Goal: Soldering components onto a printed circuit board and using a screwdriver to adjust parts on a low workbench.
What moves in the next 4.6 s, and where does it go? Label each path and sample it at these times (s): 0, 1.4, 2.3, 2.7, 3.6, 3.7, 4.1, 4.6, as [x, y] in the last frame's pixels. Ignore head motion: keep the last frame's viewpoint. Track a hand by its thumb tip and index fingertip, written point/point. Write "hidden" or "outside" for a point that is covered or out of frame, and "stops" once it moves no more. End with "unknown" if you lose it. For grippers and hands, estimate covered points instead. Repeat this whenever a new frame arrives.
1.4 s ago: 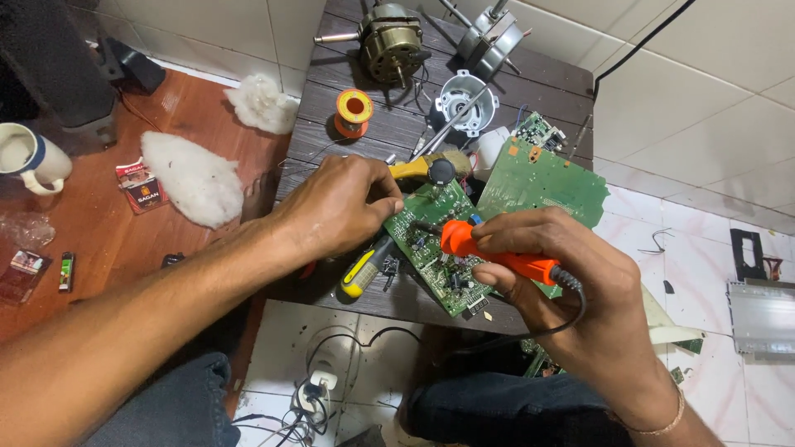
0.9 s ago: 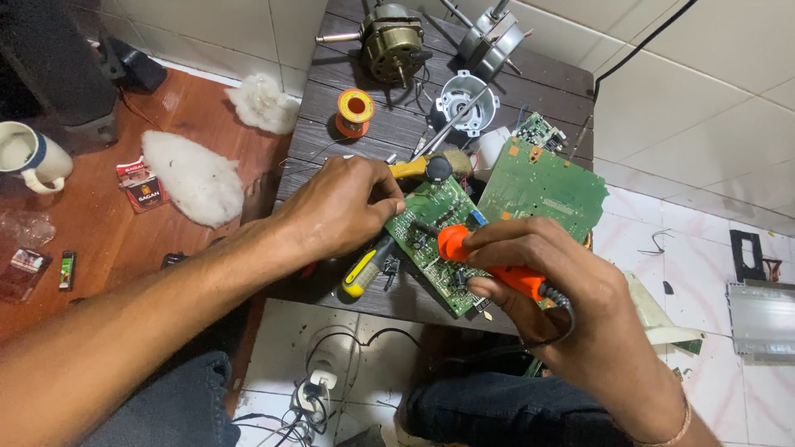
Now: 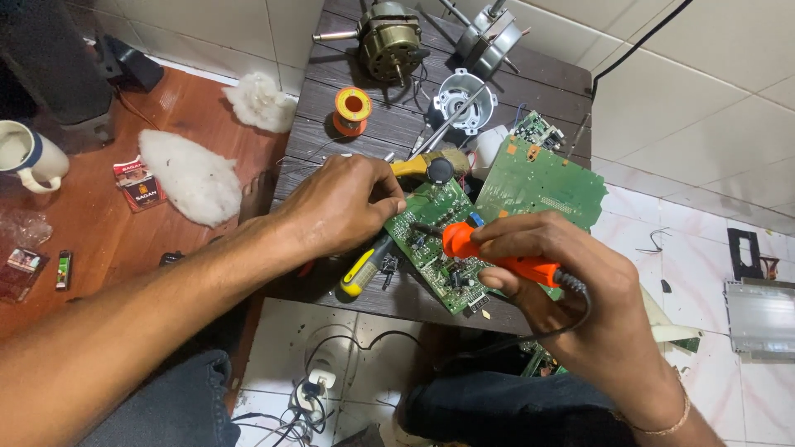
orange soldering iron: [483, 248] [486, 254] [488, 250] [482, 250] [491, 250] [496, 249] [515, 243] [553, 246]
left hand: [390, 204]/[388, 208] [392, 205]/[388, 209] [392, 204]/[388, 207] [392, 205]/[390, 207] [391, 203]/[389, 209] [388, 202]/[391, 209] [394, 197]/[390, 197] [402, 226]/[408, 220]
right hand: [479, 283]/[490, 265] [482, 291]/[494, 270] [482, 279]/[496, 255] [479, 281]/[493, 259] [496, 286]/[502, 266] [497, 286]/[509, 266] [516, 277]/[533, 251] [553, 284]/[579, 259]

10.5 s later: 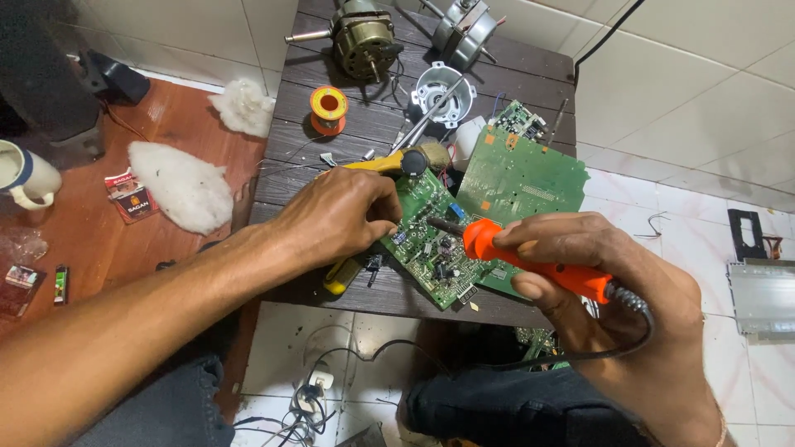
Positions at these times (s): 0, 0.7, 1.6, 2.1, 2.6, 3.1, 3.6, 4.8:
orange soldering iron: [511, 251] [515, 251] [529, 244] [531, 243] [534, 244] stops
left hand: [385, 229]/[387, 221] [380, 224]/[383, 213] [264, 145]/[271, 140] [293, 168]/[300, 145] [306, 163]/[321, 129] [301, 159]/[307, 136] [302, 165]/[300, 149] [280, 172]/[274, 157]
right hand: [509, 289]/[526, 264] [513, 292]/[528, 268] [526, 289]/[543, 259] [528, 285]/[549, 261] [532, 283]/[551, 257] stops

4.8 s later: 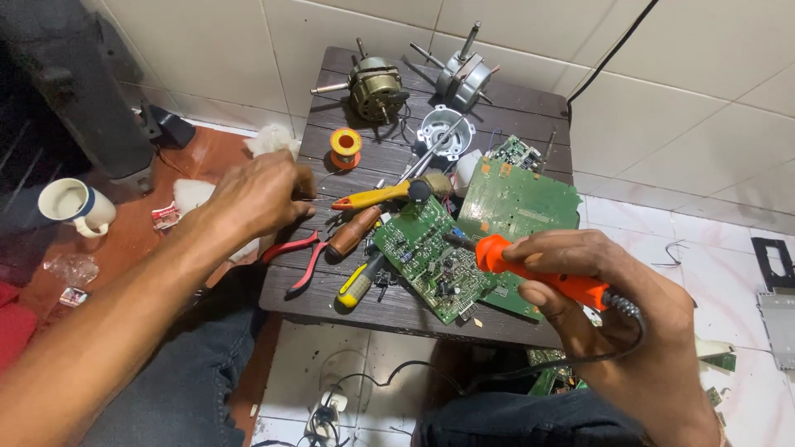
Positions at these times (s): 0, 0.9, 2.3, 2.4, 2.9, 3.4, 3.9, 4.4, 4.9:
orange soldering iron: [518, 263] [520, 261] [530, 265] [533, 267] [537, 268] [541, 268] [549, 268] [543, 267] [583, 267]
yellow and orange solder spool: [345, 148] [345, 148] [339, 144] [347, 132] [352, 137] stops
thin piece of solder wire: hidden [334, 183] [349, 181] [349, 181] [356, 179] [364, 178] [375, 175] [387, 187] [407, 198]
left hand: [306, 211]/[302, 198] [321, 187]/[306, 198] [347, 158]/[327, 139] [347, 147]/[324, 122] [362, 183]/[366, 163] [340, 109]/[333, 112] [355, 175]/[354, 175] [372, 211]/[382, 178] [387, 199]/[386, 191]
right hand: [519, 300]/[529, 276] [522, 295]/[530, 273] [530, 301]/[542, 275] [534, 303]/[545, 281] [539, 303]/[548, 279] [542, 306]/[552, 280] [547, 302]/[561, 279] [544, 303]/[559, 277] [564, 304]/[581, 295]

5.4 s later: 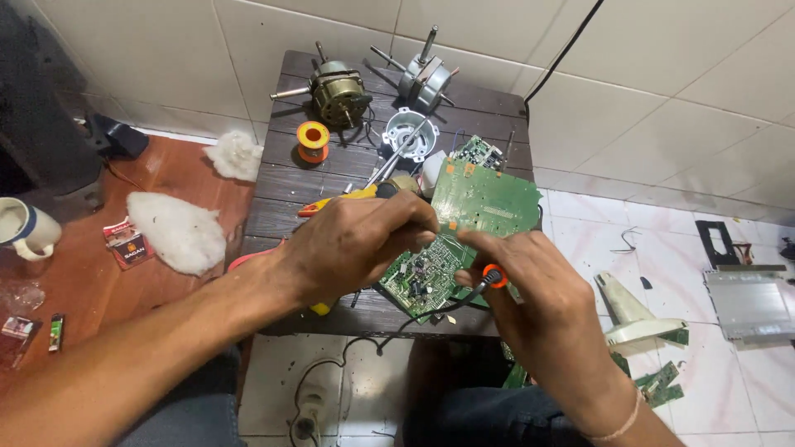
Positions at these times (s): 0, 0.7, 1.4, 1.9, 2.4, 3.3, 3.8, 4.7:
orange soldering iron: [492, 272] [591, 230] [569, 235] [651, 202] [556, 202] [493, 217] [473, 219] [455, 219]
thin piece of solder wire: [447, 237] [459, 244] [468, 264] [380, 181] [379, 203] [355, 224] stops
left hand: [426, 244]/[424, 227] [383, 232]/[400, 217] [453, 264]/[443, 262] [358, 179]/[362, 179] [352, 205]/[360, 197] [334, 213]/[329, 217] [337, 214]/[331, 219] [337, 221]/[336, 228]
right hand: [463, 281]/[459, 232] [515, 270]/[493, 254] [494, 278]/[475, 260] [718, 211]/[709, 195] [635, 190]/[605, 183] [535, 204]/[532, 199] [509, 205]/[506, 200] [482, 206]/[482, 203]

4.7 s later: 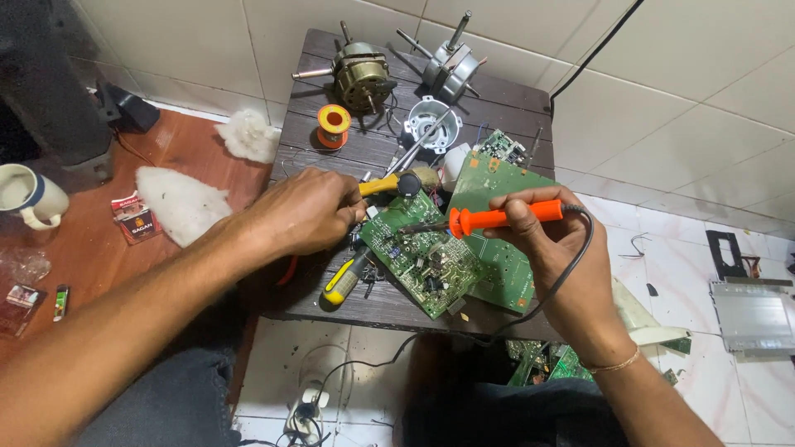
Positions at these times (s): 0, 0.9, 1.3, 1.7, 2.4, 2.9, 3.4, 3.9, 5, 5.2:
thin piece of solder wire: [373, 221] [372, 222] [371, 221] [374, 222] [377, 228] [377, 227] [378, 229] [381, 230] [386, 232] [389, 235]
left hand: [353, 212]/[350, 219] [356, 213]/[347, 215] [357, 212]/[351, 217] [357, 214]/[351, 217] [358, 214]/[354, 220] [359, 218]/[354, 221] [361, 218]/[355, 223] [366, 221]/[360, 224] [371, 225]/[370, 221] [371, 230]/[374, 222]
right hand: [511, 208]/[508, 205] [504, 211]/[504, 206] [509, 209]/[508, 206] [509, 209]/[507, 207] [514, 207]/[513, 204] [508, 208]/[506, 207] [512, 208]/[508, 206] [507, 209]/[506, 209] [488, 224]/[496, 212] [488, 226]/[494, 213]

